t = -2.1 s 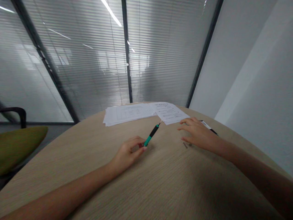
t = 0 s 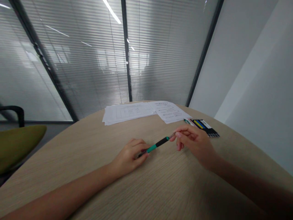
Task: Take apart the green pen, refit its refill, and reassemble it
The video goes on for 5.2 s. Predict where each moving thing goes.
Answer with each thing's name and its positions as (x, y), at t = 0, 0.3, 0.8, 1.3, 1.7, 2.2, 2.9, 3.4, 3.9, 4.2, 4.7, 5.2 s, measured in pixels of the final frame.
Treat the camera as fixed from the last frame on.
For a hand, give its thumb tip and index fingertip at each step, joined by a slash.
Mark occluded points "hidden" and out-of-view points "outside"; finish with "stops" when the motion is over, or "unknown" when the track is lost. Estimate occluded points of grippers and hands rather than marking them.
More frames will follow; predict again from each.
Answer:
silver cone pen tip: hidden hidden hidden hidden hidden hidden hidden hidden (183, 141) (172, 138) (171, 144) (170, 145)
left hand: (147, 153)/(152, 151) (147, 153)/(151, 151) (147, 153)/(151, 150) (148, 153)/(152, 150) (148, 153)/(152, 149) (149, 154)/(152, 151) (149, 154)/(152, 151) (147, 153)/(152, 150) (146, 151)/(151, 149) (142, 148)/(146, 146) (143, 150)/(147, 148) (144, 150)/(147, 149)
right hand: (175, 134)/(175, 136) (175, 134)/(174, 135) (175, 138)/(173, 137) (176, 139)/(174, 138) (177, 137)/(175, 136) (175, 139)/(173, 138) (171, 142)/(166, 138) (192, 141)/(188, 137) (184, 141)/(180, 141) (172, 140)/(171, 138) (171, 147)/(172, 144) (170, 148)/(170, 146)

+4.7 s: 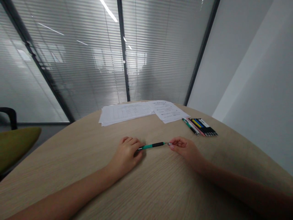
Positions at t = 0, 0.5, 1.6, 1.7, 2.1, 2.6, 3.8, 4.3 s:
green pen with black grip: (151, 146) (152, 147) (156, 151) (156, 151) (154, 148) stops
silver cone pen tip: (170, 144) (169, 145) (171, 149) (171, 150) (170, 146) (170, 146) (170, 145) (171, 148)
left hand: (141, 151)/(145, 149) (142, 151)/(146, 150) (144, 154)/(150, 152) (144, 155)/(151, 152) (144, 151)/(149, 149) stops
right hand: (169, 147)/(170, 144) (169, 148)/(169, 146) (170, 145)/(174, 155) (170, 145)/(173, 156) (171, 144)/(167, 141) (169, 150)/(170, 147) (169, 149)/(169, 146) (171, 146)/(175, 154)

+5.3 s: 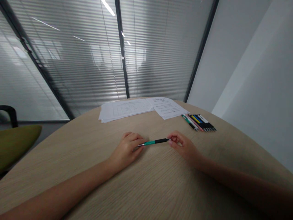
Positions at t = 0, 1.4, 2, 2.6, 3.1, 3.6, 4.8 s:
green pen with black grip: (153, 142) (154, 144) (154, 146) (161, 157) (164, 161) (176, 125) (191, 133)
silver cone pen tip: (169, 139) (169, 143) (170, 144) (178, 164) (179, 172) (181, 143) (188, 153)
left hand: (143, 146)/(148, 144) (142, 146)/(148, 143) (143, 147)/(150, 147) (147, 153)/(154, 151) (148, 154)/(156, 147) (146, 149)/(146, 131) (147, 152)/(143, 136)
right hand: (169, 142)/(168, 139) (170, 139)/(169, 143) (170, 144)/(175, 151) (166, 142)/(165, 156) (153, 159)/(160, 166) (175, 123)/(172, 118) (192, 111)/(200, 124)

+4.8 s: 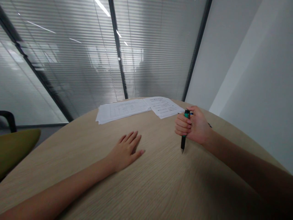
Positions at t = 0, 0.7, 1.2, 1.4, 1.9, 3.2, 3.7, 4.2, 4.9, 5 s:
green pen with black grip: (185, 131) (183, 132) (183, 134) (183, 133) (183, 133) (183, 133) (183, 134) (176, 141) (174, 126) (176, 127)
silver cone pen tip: (182, 151) (181, 152) (178, 153) (179, 153) (179, 152) (178, 152) (179, 153) (188, 159) hidden hidden
right hand: (185, 109)/(193, 122) (184, 105)/(191, 122) (181, 112)/(191, 123) (182, 107)/(191, 123) (182, 110)/(191, 124) (182, 112)/(191, 122) (181, 111)/(191, 123) (169, 129)/(170, 129) (174, 126)/(172, 123) (175, 127)/(173, 125)

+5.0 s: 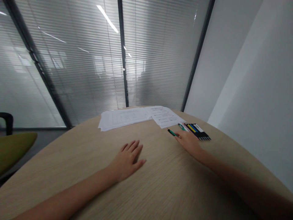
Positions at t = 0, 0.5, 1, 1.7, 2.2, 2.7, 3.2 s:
green pen with black grip: (177, 137) (179, 137) (182, 137) (182, 131) stops
right hand: (176, 137)/(174, 135) (178, 136)/(177, 135) (186, 142)/(184, 140) (184, 138)/(182, 139) (184, 134)/(184, 135) stops

